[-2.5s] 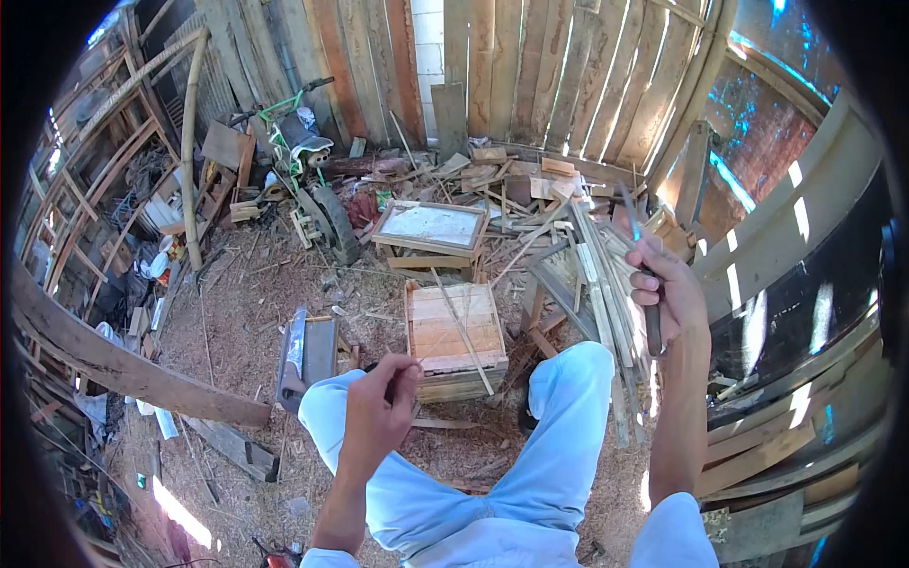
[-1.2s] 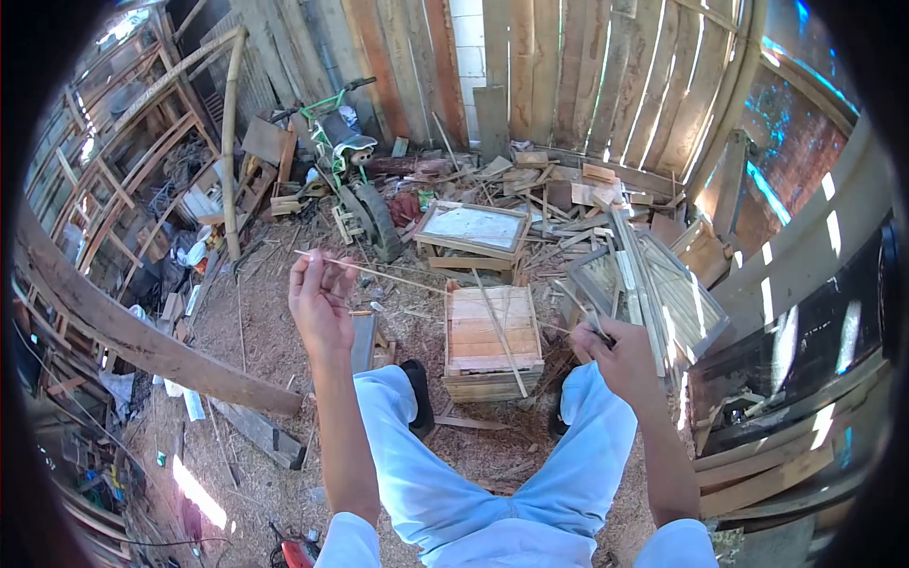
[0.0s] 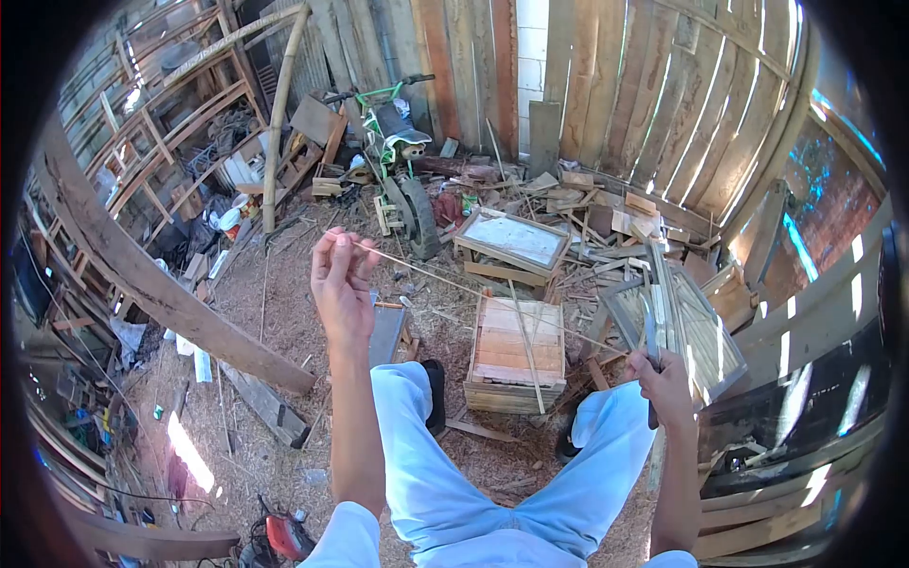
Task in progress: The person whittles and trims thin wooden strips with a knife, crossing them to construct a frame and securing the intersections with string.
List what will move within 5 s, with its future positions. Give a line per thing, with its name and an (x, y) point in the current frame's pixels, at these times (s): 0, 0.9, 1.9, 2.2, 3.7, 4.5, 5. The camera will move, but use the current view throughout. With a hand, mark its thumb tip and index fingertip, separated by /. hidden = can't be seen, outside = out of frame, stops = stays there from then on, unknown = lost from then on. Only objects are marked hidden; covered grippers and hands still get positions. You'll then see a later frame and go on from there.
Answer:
knife with dark handle: (652, 358) (638, 326) (620, 365) (640, 363) (613, 364) (657, 361) (637, 349)
thin wooden strip: (480, 294) (477, 315) (599, 354) (603, 363) (584, 360) (574, 360) (570, 354)
left hand: (338, 237)/(338, 228) (533, 319)/(533, 302) (539, 384)/(539, 380) (541, 397)/(541, 397) (532, 388)/(532, 391) (519, 380)/(520, 383) (519, 380)/(520, 380)
right hand: (634, 351)/(630, 362) (620, 332)/(618, 340) (632, 361)/(603, 340) (648, 361)/(621, 337) (617, 363)/(594, 341) (668, 341)/(651, 309) (642, 340)/(618, 312)

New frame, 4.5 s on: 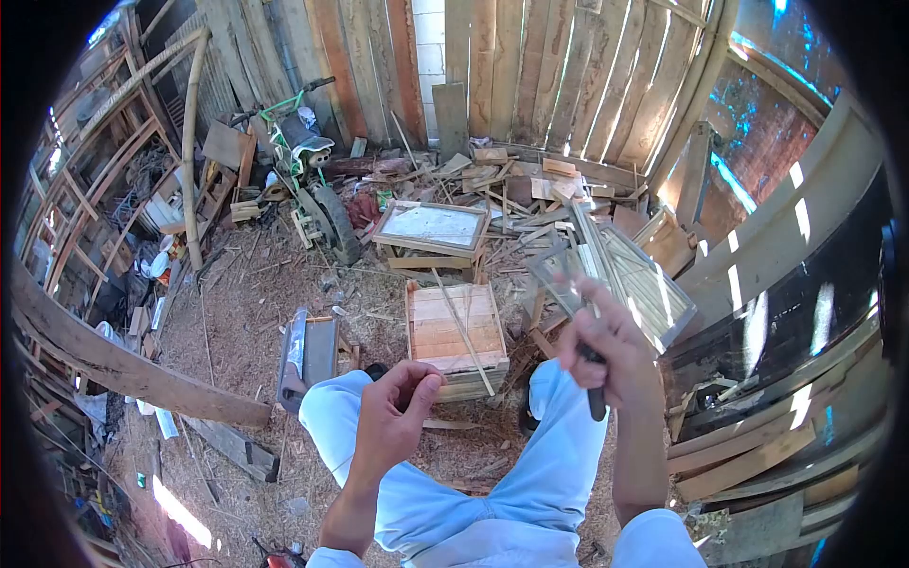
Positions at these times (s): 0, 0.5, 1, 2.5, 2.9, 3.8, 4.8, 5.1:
knife with dark handle: (579, 329) (554, 320) (543, 324) (515, 368) (526, 374) (597, 315) (525, 352) (562, 327)
thin wooden strip: (490, 344) (486, 338) (483, 346) (456, 392) (458, 403) (425, 392) (428, 401) (426, 399)
left hand: (436, 375)/(439, 378) (437, 376)/(439, 374) (433, 383)/(438, 383) (461, 384)/(462, 378) (463, 402)/(464, 390) (431, 398)/(427, 389) (445, 393)/(443, 387) (437, 397)/(434, 388)
right hand: (586, 306)/(563, 275) (556, 311)/(527, 285) (543, 311)/(514, 303) (521, 366)/(498, 371) (528, 372)/(502, 355) (602, 285)/(582, 270) (525, 347)/(501, 331) (558, 319)/(532, 302)

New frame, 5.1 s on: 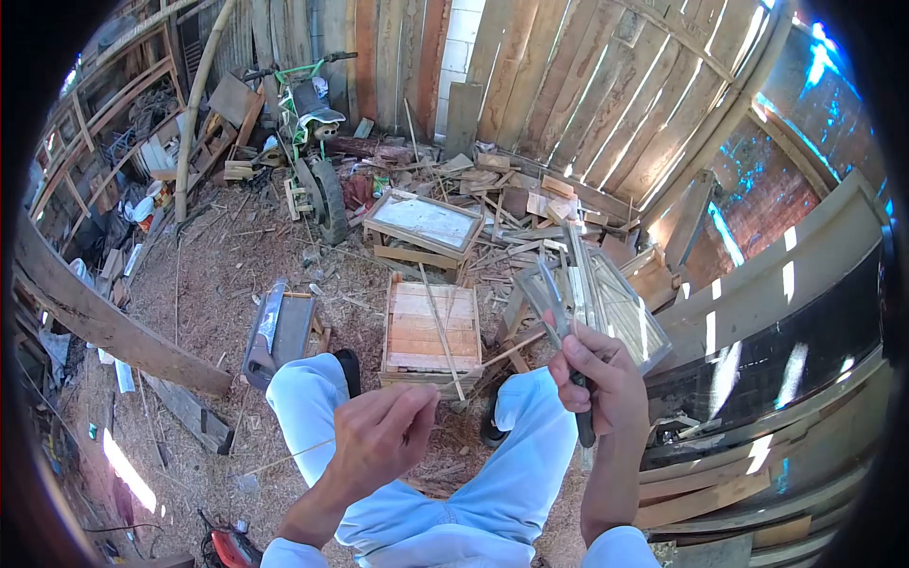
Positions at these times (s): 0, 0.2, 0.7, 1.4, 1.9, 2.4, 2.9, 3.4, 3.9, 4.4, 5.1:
knife with dark handle: (570, 346) (521, 371) (576, 342) (521, 373) (503, 378) (509, 377) (528, 367) (525, 368) (516, 369) (527, 370) (518, 374)
left hand: (433, 399)/(434, 390) (439, 392)/(441, 383) (429, 396)/(432, 385) (446, 395)/(448, 388) (446, 392)/(447, 386) (450, 399)/(452, 390) (433, 391)/(434, 387) (452, 406)/(451, 400) (440, 391)/(441, 387) (442, 389)/(440, 385) (439, 382)/(437, 380)
right hand: (569, 338)/(542, 318) (523, 360)/(499, 336) (575, 325)/(553, 308) (527, 364)/(498, 357) (509, 377)/(482, 356) (511, 370)/(488, 369) (533, 362)/(506, 349) (530, 358)/(519, 381) (517, 361)/(496, 339) (533, 361)/(509, 340) (516, 366)/(491, 349)

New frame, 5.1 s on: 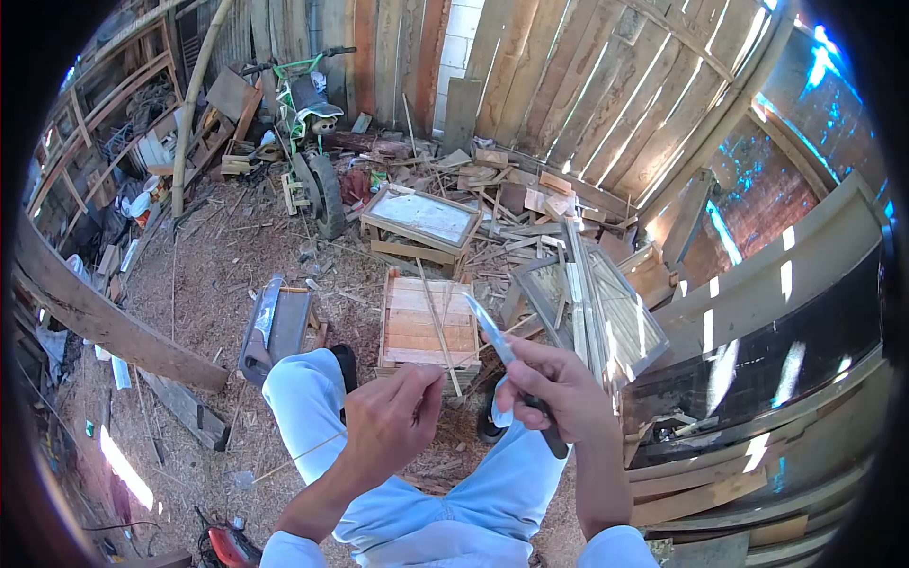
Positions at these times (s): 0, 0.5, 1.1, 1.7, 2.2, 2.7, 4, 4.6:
knife with dark handle: (517, 369) (589, 322) (570, 337) (571, 341) (520, 365) (523, 356) (541, 352) (511, 371)
thin wooden strip: (423, 389) (401, 396) (416, 394) (419, 393) (433, 389) stops
left hand: (437, 377)/(436, 375) (418, 390)/(416, 385) (429, 386)/(430, 384) (438, 384)/(439, 381) (454, 387)/(451, 380) (443, 384)/(436, 381) (440, 382)/(435, 379) (453, 384)/(449, 381)
right hand: (516, 361)/(490, 344) (594, 308)/(575, 291) (567, 321)/(546, 305) (568, 326)/(546, 309) (524, 360)/(498, 342) (520, 357)/(494, 350) (541, 344)/(519, 323) (517, 363)/(491, 346)

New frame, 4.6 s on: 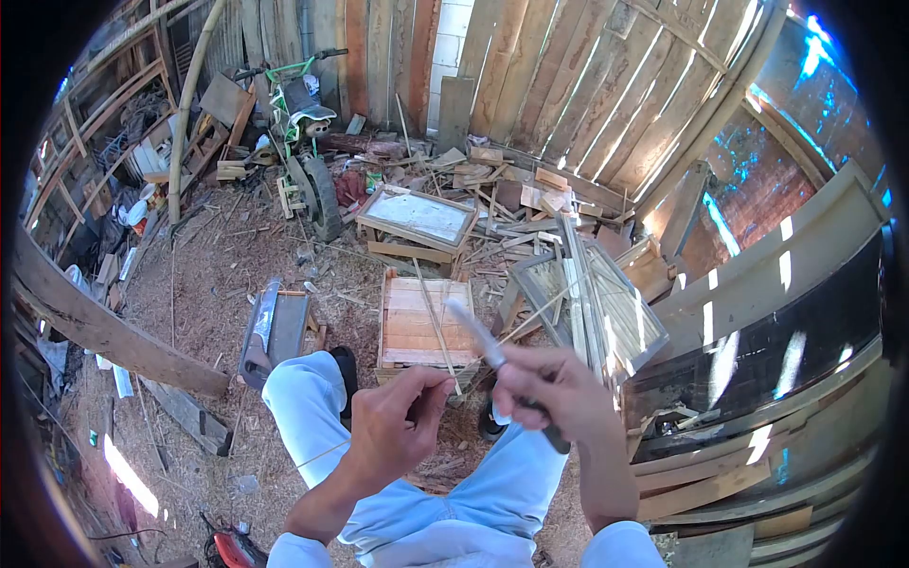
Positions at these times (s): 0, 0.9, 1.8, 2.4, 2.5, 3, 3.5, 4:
knife with dark handle: (506, 369) (553, 338) (496, 373) (591, 330) (574, 335) (504, 367) (547, 341) (523, 324)
thin wooden strip: (435, 386) (437, 389) (445, 374) (434, 382) (438, 379) (444, 379) (443, 383) (434, 278)
left hand: (449, 384)/(444, 381) (438, 382)/(433, 382) (447, 375)/(440, 376) (423, 390)/(421, 389) (432, 381)/(429, 382) (448, 377)/(442, 379) (437, 384)/(432, 388) (434, 294)/(436, 293)
right hand: (512, 362)/(486, 345) (550, 337)/(524, 323) (498, 368)/(470, 345) (592, 313)/(566, 295) (576, 325)/(552, 301) (507, 367)/(479, 349) (542, 341)/(517, 326) (515, 317)/(510, 298)

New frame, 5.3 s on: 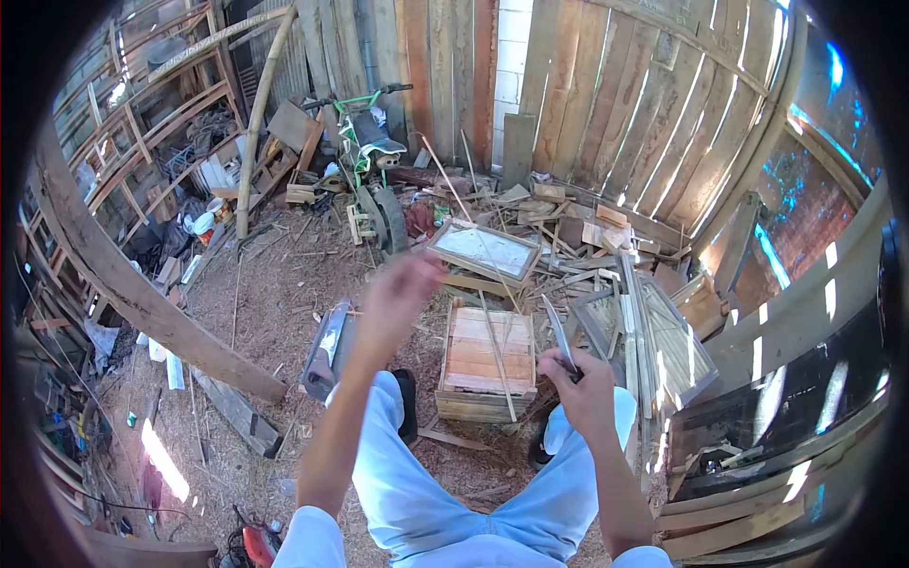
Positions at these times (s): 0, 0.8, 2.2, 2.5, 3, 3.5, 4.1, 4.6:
knife with dark handle: (567, 355) (577, 363) (542, 390) (534, 382) (560, 354) (571, 333) (551, 380) (547, 384)
thin wooden strip: (479, 239) (419, 260) (432, 273) (452, 244) (505, 283) (529, 323) (560, 343) (585, 339)
left hand: (429, 262)/(436, 258) (420, 255)/(420, 254) (378, 196)/(381, 191) (468, 281)/(470, 276) (497, 302)/(502, 298) (522, 332)/(526, 327) (526, 365)/(528, 361) (521, 377)/(523, 372)
right hand: (549, 360)/(549, 358) (555, 362)/(554, 354) (518, 400)/(522, 395) (512, 386)/(514, 380) (555, 318)/(541, 296) (570, 330)/(557, 309) (551, 375)/(530, 361) (554, 382)/(528, 362)

